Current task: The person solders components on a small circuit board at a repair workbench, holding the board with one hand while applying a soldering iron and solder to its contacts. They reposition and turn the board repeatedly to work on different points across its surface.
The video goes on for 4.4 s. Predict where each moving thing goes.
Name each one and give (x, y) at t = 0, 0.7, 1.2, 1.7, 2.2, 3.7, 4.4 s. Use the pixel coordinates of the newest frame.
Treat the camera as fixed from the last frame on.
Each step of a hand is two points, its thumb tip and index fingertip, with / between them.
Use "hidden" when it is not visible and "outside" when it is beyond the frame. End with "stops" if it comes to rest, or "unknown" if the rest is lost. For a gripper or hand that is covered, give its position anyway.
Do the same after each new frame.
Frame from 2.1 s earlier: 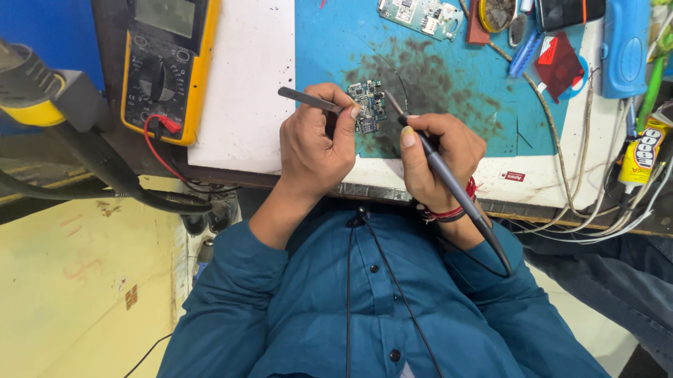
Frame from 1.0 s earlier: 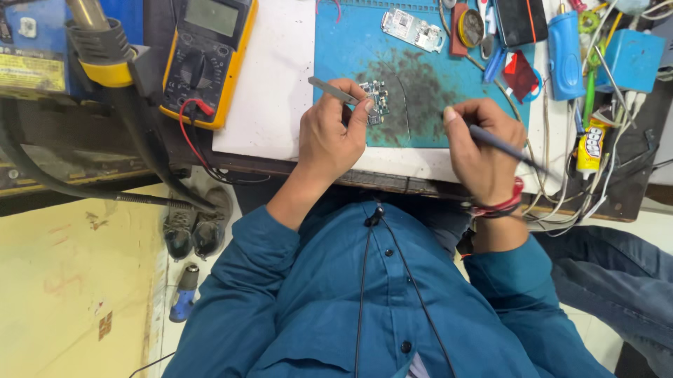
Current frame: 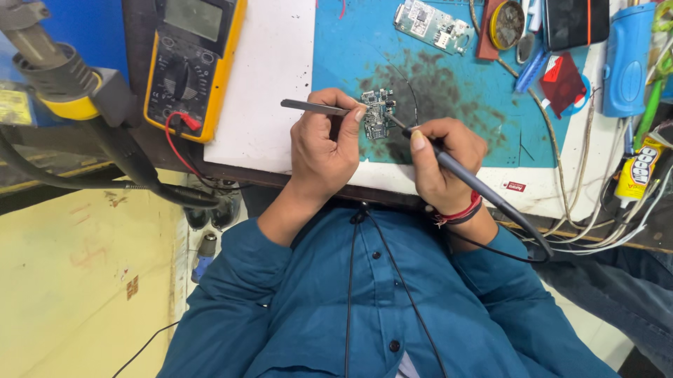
grey soldering iron: (454, 168) (445, 165) (440, 164) (451, 166) (449, 166) (448, 166) (408, 147)
right hand: (417, 132)/(420, 135) (407, 132)/(413, 134) (404, 134)/(410, 134) (414, 131)/(420, 129) (411, 131)/(416, 136) (411, 132)/(418, 138) (370, 143)/(399, 102)

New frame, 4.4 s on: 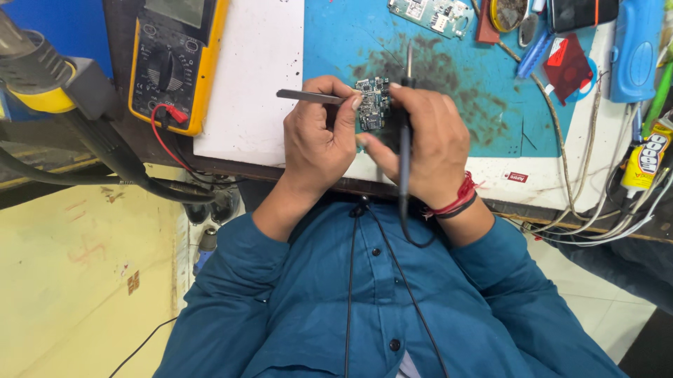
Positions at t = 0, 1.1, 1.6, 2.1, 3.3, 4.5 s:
metal tweezers: (320, 99) (320, 97) (321, 99) (293, 99) (298, 100) (342, 118)
grey soldering iron: (405, 136) (449, 160) (439, 164) (404, 132) (436, 136) (451, 154)
left hand: (356, 96)/(346, 90) (358, 95)/(349, 93) (359, 96)/(350, 92) (336, 94)/(322, 83) (340, 97)/(324, 86) (372, 102)/(375, 89)
right hand: (365, 133)/(395, 89) (409, 126)/(416, 126) (400, 128)/(407, 132) (386, 122)/(391, 91) (407, 128)/(421, 94) (412, 116)/(420, 111)

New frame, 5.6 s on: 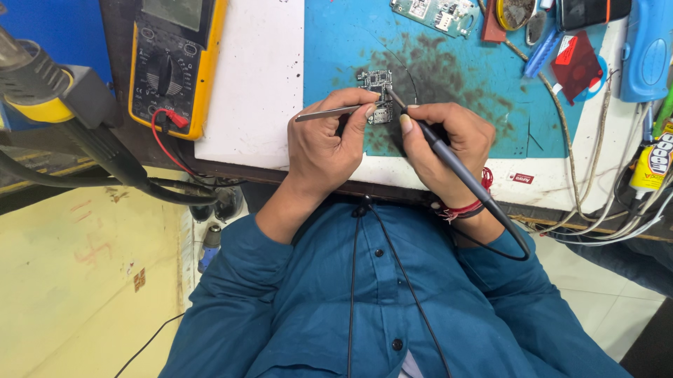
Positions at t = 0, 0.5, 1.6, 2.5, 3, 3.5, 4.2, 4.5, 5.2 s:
small green circuit board: (377, 97) (378, 96) (377, 116) stops
metal tweezers: (336, 111) (336, 108) (320, 103) (330, 107) (331, 106) (330, 106) (317, 102) (309, 105) (341, 109)
grey soldering iron: (448, 158) (453, 158) (421, 160) (454, 158) (454, 157) (455, 157) (414, 144) (404, 144) (460, 172)
left hand: (371, 103)/(371, 95) (367, 102)/(369, 94) (358, 97)/(358, 89) (364, 101)/(364, 92) (365, 100)/(365, 93) (364, 101)/(364, 94) (356, 100)/(352, 94) (347, 99)/(341, 91) (377, 108)/(371, 102)
right hand: (408, 119)/(416, 111) (411, 117)/(419, 105) (388, 138)/(411, 103) (411, 124)/(419, 121) (409, 123)/(418, 120) (408, 123)/(417, 120) (395, 145)/(397, 92) (369, 146)/(388, 94) (420, 134)/(430, 127)

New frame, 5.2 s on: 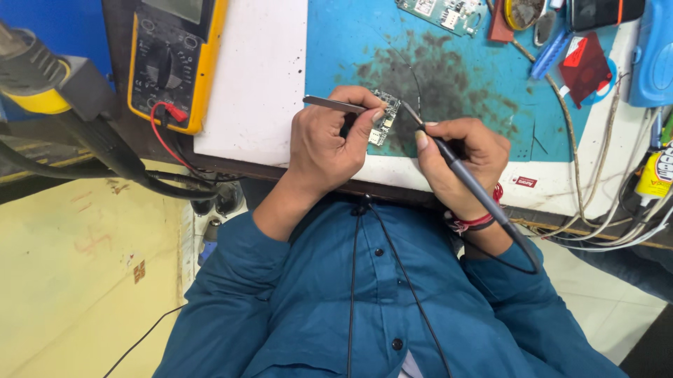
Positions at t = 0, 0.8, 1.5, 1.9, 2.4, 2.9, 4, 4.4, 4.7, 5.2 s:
grey soldering iron: (463, 174) (465, 174) (464, 173) (466, 171) (466, 171) (466, 170) (467, 172) (455, 188) stops
right hand: (423, 135)/(434, 128) (420, 136)/(429, 133) (420, 134)/(429, 132) (420, 133)/(429, 131) (420, 133)/(429, 130) (421, 132)/(430, 129) (426, 131)/(438, 125) (414, 153)/(426, 152) stops

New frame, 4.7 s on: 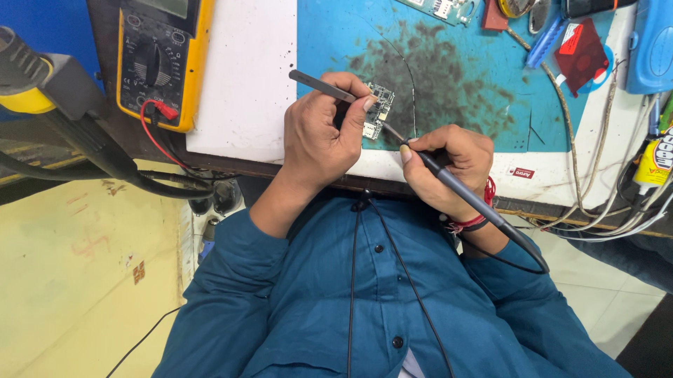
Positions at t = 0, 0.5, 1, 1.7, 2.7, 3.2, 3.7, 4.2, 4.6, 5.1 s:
grey soldering iron: (451, 182) (450, 181) (453, 177) (451, 172) (457, 151) (459, 159) (459, 159) (461, 157) stops
right hand: (407, 149)/(419, 146) (407, 149)/(416, 146) (409, 140)/(420, 137) (408, 136)/(418, 131) (414, 122)/(423, 111) (404, 127)/(415, 125) (406, 127)/(415, 125) (407, 125)/(416, 122) (408, 123)/(417, 120) (410, 118)/(416, 118)

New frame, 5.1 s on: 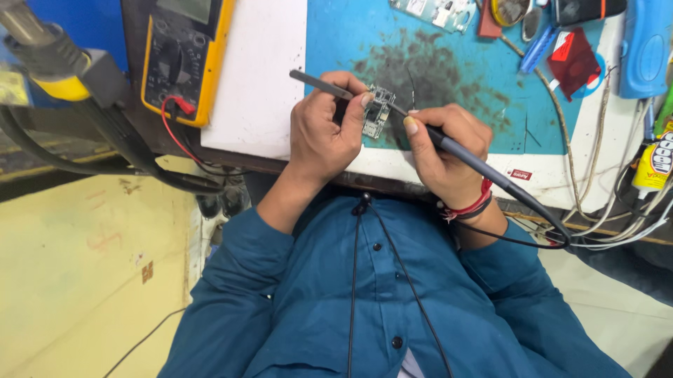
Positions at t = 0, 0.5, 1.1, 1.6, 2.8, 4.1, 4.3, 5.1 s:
metal tweezers: (331, 89) (295, 95) (307, 91) (324, 89) stops
grey soldering iron: (461, 152) (403, 143) (427, 138) (448, 175) (439, 176) stops
left hand: (367, 92)/(359, 91) (329, 90)/(319, 80) (347, 91)/(340, 80) (358, 91)/(353, 87) stops
right hand: (409, 119)/(414, 119) (397, 136)/(385, 96) (397, 119)/(426, 85) (406, 138)/(412, 137) (395, 138)/(402, 135) stops

